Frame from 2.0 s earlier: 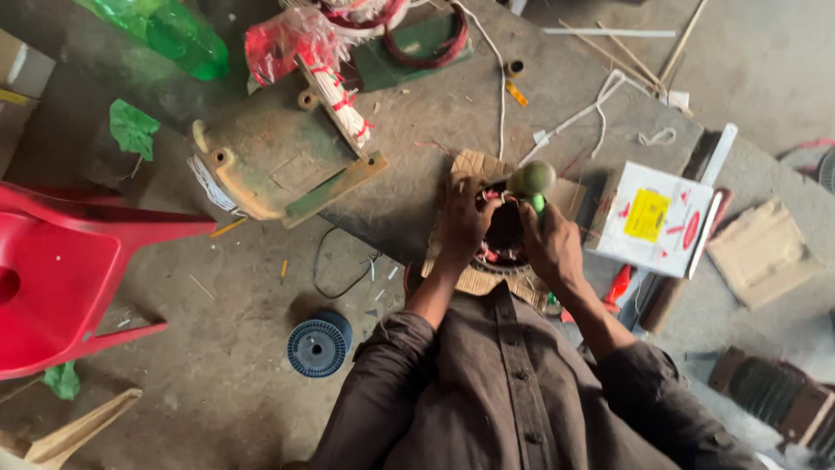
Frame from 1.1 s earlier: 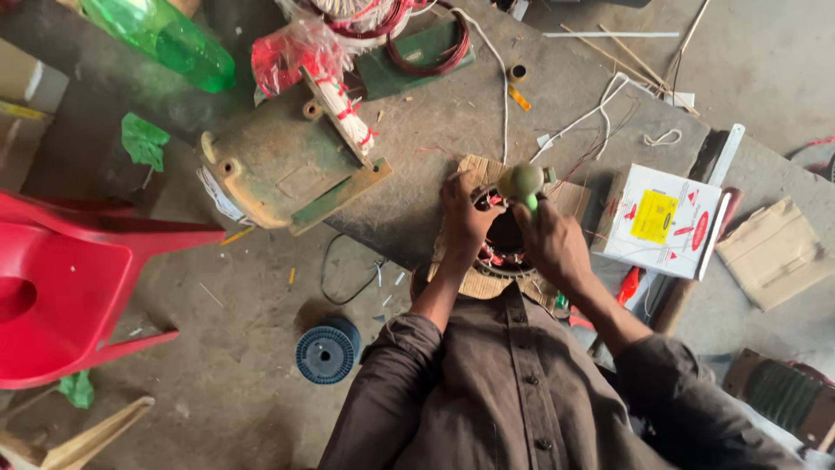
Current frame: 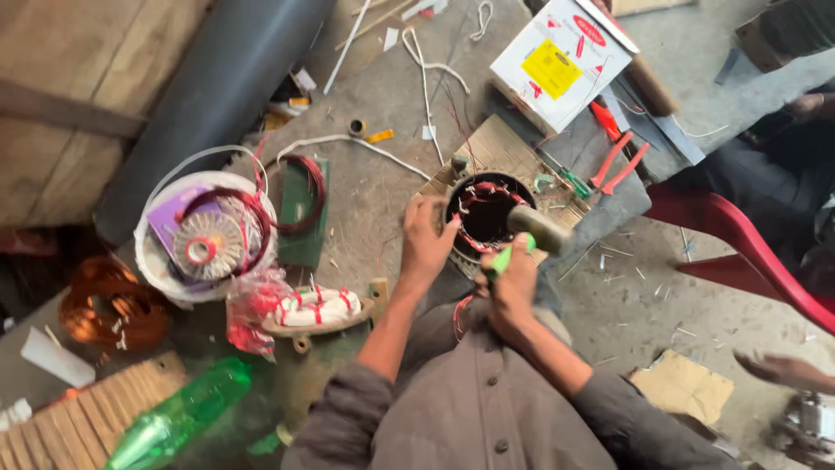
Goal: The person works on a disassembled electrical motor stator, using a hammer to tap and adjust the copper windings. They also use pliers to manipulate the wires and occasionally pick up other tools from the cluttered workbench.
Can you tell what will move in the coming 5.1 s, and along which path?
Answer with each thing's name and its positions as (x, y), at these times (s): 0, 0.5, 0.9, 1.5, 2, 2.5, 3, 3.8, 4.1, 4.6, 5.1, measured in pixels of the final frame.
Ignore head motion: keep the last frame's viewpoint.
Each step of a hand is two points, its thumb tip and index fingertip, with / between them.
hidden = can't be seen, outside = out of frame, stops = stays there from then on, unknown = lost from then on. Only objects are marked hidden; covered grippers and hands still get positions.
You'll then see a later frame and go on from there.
green-handled metal hammer: (524, 240) (509, 222) (491, 225) (495, 220) (490, 219) (473, 209) (501, 222) (619, 263) (635, 240) (629, 216) (653, 222)
left hand: (455, 222)/(444, 200) (415, 247)/(408, 232) (419, 263)/(414, 247) (429, 283)/(424, 268) (441, 308)/(434, 294) (437, 309)/(428, 292) (436, 309)/(427, 290) (488, 210)/(469, 175) (443, 180)/(434, 182) (539, 232)/(501, 217) (428, 320)/(431, 297)
right hand: (512, 233)/(491, 244) (502, 222)/(481, 240) (498, 216)/(483, 234) (482, 212)/(460, 227) (475, 221)/(471, 254) (465, 227)/(491, 232) (495, 219)/(476, 243) (616, 264)/(591, 279) (626, 245)/(603, 264) (625, 225)/(603, 246) (640, 233)/(620, 252)

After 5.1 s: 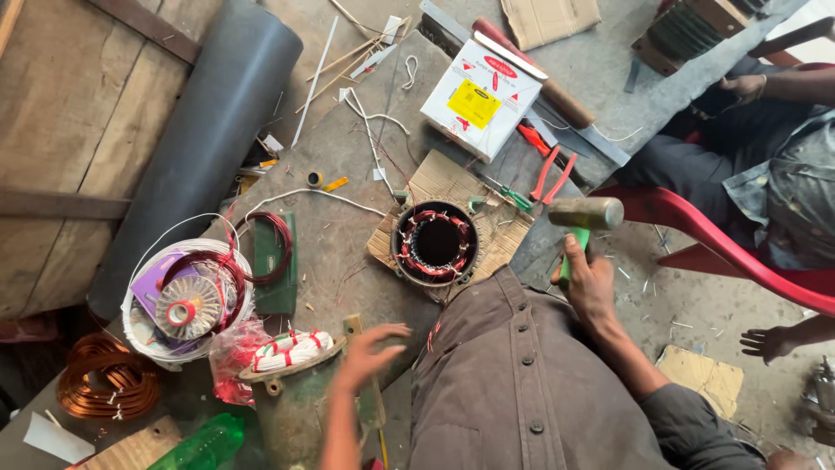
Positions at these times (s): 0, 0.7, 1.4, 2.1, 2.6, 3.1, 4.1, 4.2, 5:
green-handled metal hammer: (581, 226) (594, 241) (583, 246) (577, 246) (554, 253) (564, 250) (470, 203) (457, 195) (472, 189)
left hand: (401, 349)/(402, 326) (448, 224)/(439, 206) (418, 260)/(420, 240) (434, 219)/(435, 213) (434, 219)/(438, 216) (436, 214)/(437, 219) (441, 220)/(444, 204) (433, 223)/(431, 192) (438, 221)/(424, 189)
right hand: (570, 238)/(560, 258) (582, 258)/(567, 273) (574, 260)/(558, 273) (566, 259)/(552, 273) (542, 271)/(536, 284) (550, 267)/(544, 279) (471, 219)/(484, 237) (458, 209)/(473, 223) (470, 206)/(487, 223)

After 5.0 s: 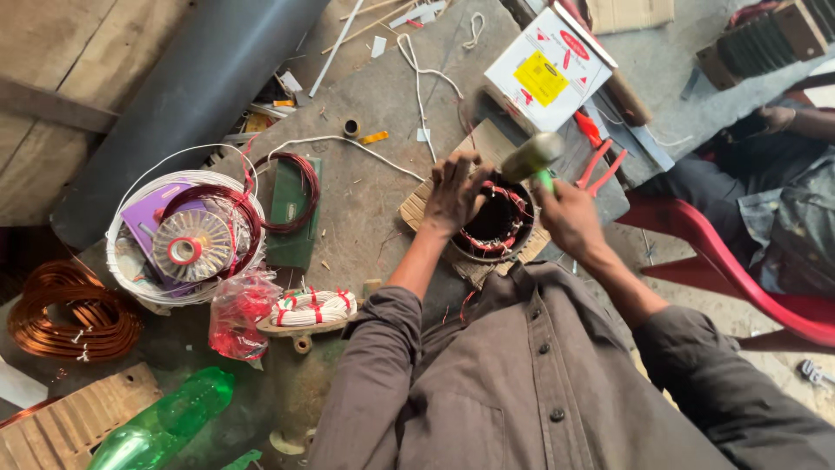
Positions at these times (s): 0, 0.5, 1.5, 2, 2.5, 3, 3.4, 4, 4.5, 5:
green-handled metal hammer: (535, 166) (512, 184) (508, 197) (498, 212) (494, 207) (495, 214) (495, 208) (482, 208) (491, 205) (502, 186)
left hand: (484, 194)/(485, 157) (471, 190)/(460, 135) (475, 195)/(468, 146) (462, 181)/(460, 140) (441, 201)/(437, 183) (442, 221)/(434, 205) (435, 227)/(426, 213) (429, 244)/(419, 233) (437, 277)/(431, 266) (428, 288)/(422, 279)
right hand: (532, 183)/(539, 204) (518, 190)/(521, 203) (510, 216)/(529, 218) (528, 216)/(532, 211) (520, 207)/(526, 197) (534, 212)/(540, 208) (522, 208)/(526, 200) (508, 218)/(527, 205) (499, 213)/(532, 208) (506, 203)/(521, 223)

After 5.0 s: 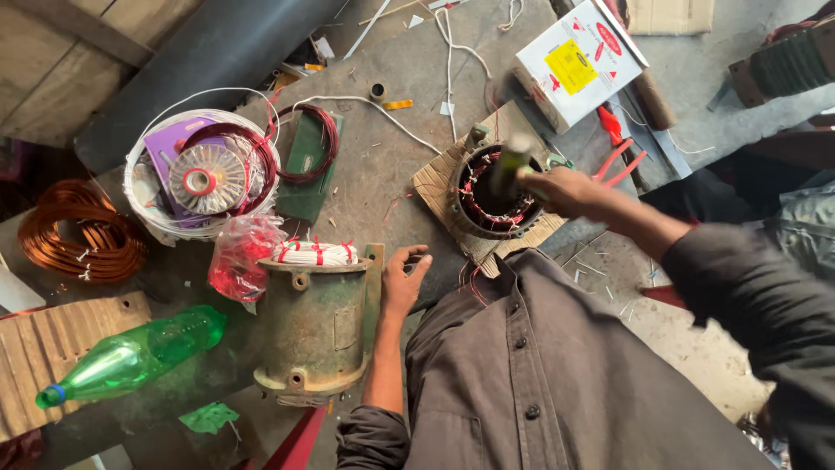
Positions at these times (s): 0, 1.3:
green-handled metal hammer: (515, 168) (503, 188)
left hand: (427, 257)/(423, 248) (449, 252)/(445, 241)
right hand: (517, 184)/(529, 209) (515, 205)/(520, 203)

